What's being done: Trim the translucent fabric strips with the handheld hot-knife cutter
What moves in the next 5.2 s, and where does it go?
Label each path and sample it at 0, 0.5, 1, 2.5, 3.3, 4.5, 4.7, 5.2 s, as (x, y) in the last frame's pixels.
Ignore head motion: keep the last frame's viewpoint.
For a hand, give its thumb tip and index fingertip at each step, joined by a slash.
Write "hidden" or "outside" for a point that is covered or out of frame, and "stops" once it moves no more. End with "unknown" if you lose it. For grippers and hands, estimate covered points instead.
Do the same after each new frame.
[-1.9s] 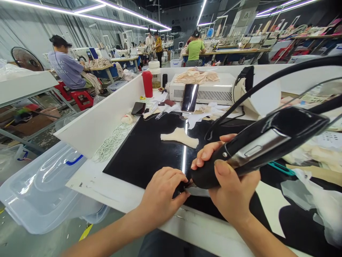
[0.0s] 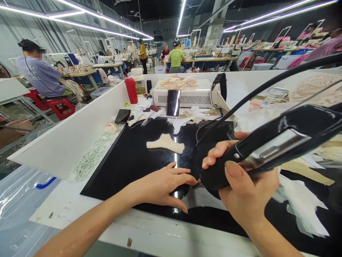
black handheld hot-knife cutter: (275, 148) (262, 149) (262, 154) (291, 149) (257, 141) (275, 158) (288, 156) (293, 155)
translucent curved fabric piece: (200, 198) (197, 198) (198, 200) (183, 179) (185, 184) (187, 182) (192, 181) (195, 192)
left hand: (187, 209)/(200, 188) (191, 220)/(202, 187) (192, 227)/(202, 188) (169, 164)/(175, 165) (193, 211)/(195, 177) (193, 203)/(194, 175) (181, 179)/(185, 182) (191, 200)/(197, 194)
right hand: (220, 158)/(237, 137) (217, 155)/(232, 140) (222, 165)/(232, 145) (238, 159)/(251, 139) (218, 148)/(230, 134) (225, 170)/(235, 149) (240, 166)/(252, 145) (238, 163)/(251, 143)

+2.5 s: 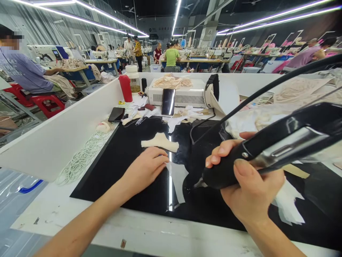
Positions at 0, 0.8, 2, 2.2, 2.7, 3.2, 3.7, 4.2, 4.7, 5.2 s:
black handheld hot-knife cutter: (278, 146) (248, 139) (264, 154) (276, 152) (280, 150) (277, 157) (279, 150) (271, 157) (269, 167) (303, 159)
translucent curved fabric piece: (178, 177) (179, 182) (181, 180) (186, 179) (189, 189) (187, 191) (191, 186) (189, 186) (187, 187) (195, 194)
left hand: (164, 163)/(170, 163) (187, 208)/(189, 175) (187, 201)/(188, 173) (176, 178)/(179, 181) (185, 198)/(191, 191) (185, 204)/(193, 192) (185, 210)/(195, 197) (186, 218)/(194, 197) (186, 217)/(194, 199) (194, 220)/(202, 201)
right hand: (231, 156)/(242, 137) (212, 146)/(223, 133) (218, 167)/(227, 147) (232, 163)/(243, 143) (231, 161)/(242, 141) (230, 173)/(239, 149) (231, 161)/(244, 143) (221, 171)/(231, 151) (218, 181)/(226, 158) (251, 168)/(263, 149)

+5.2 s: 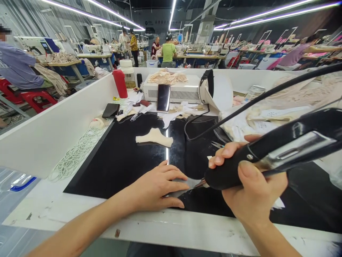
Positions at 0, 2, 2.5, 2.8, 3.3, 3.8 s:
black handheld hot-knife cutter: (281, 148) (258, 126) stops
translucent curved fabric piece: (187, 186) (181, 183) (177, 179) (173, 169) (167, 161) (155, 141)
left hand: (186, 210)/(193, 193) (177, 177)/(178, 178) (176, 171)/(175, 170) (173, 165)/(171, 158) (166, 159)/(165, 149) (153, 141)/(152, 134)

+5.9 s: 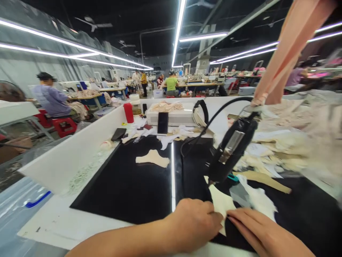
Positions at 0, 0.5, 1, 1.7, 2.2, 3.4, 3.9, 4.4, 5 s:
translucent curved fabric piece: (222, 218) (219, 219) (219, 221) (222, 221) (223, 203) (206, 218) (179, 206) (172, 200) (161, 204)
left hand: (220, 227)/(214, 225) (208, 215)/(209, 221) (209, 216)/(207, 223) (213, 224)/(220, 224) (217, 229)/(216, 230) (212, 202)/(204, 205) (175, 193)/(169, 194) (166, 188)/(162, 189) (163, 190)/(159, 193)
right hand: (239, 224)/(228, 214) (228, 222)/(223, 225) (229, 222)/(225, 228) (229, 221)/(225, 230) (227, 191)/(227, 197) (226, 207)/(218, 202) (193, 207)/(191, 211) (186, 204)/(183, 212) (182, 206)/(179, 212)

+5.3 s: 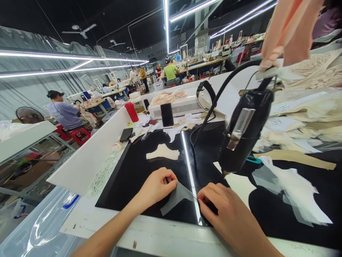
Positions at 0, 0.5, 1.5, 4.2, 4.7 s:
translucent fabric strip: hidden hidden (298, 179) (192, 203) (190, 201)
left hand: (175, 182)/(176, 187) (175, 174)/(174, 172) (173, 172)/(171, 170) (180, 197)/(172, 198) (174, 191)/(164, 201)
right hand: (204, 196)/(203, 206) (220, 200)/(217, 203) (301, 170)/(297, 173) unknown

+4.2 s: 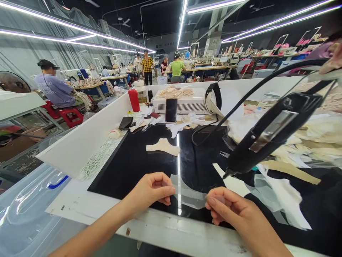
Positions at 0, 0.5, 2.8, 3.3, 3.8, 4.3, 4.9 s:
translucent fabric strip: (191, 198) (189, 196) (186, 193) (184, 206) (185, 207) (180, 198) (179, 186)
left hand: (180, 191)/(170, 191) (175, 185)/(162, 193) (169, 187)/(161, 188) (173, 204)/(164, 204) (171, 189)/(172, 195) (182, 187)/(177, 194) (176, 182)/(175, 179)

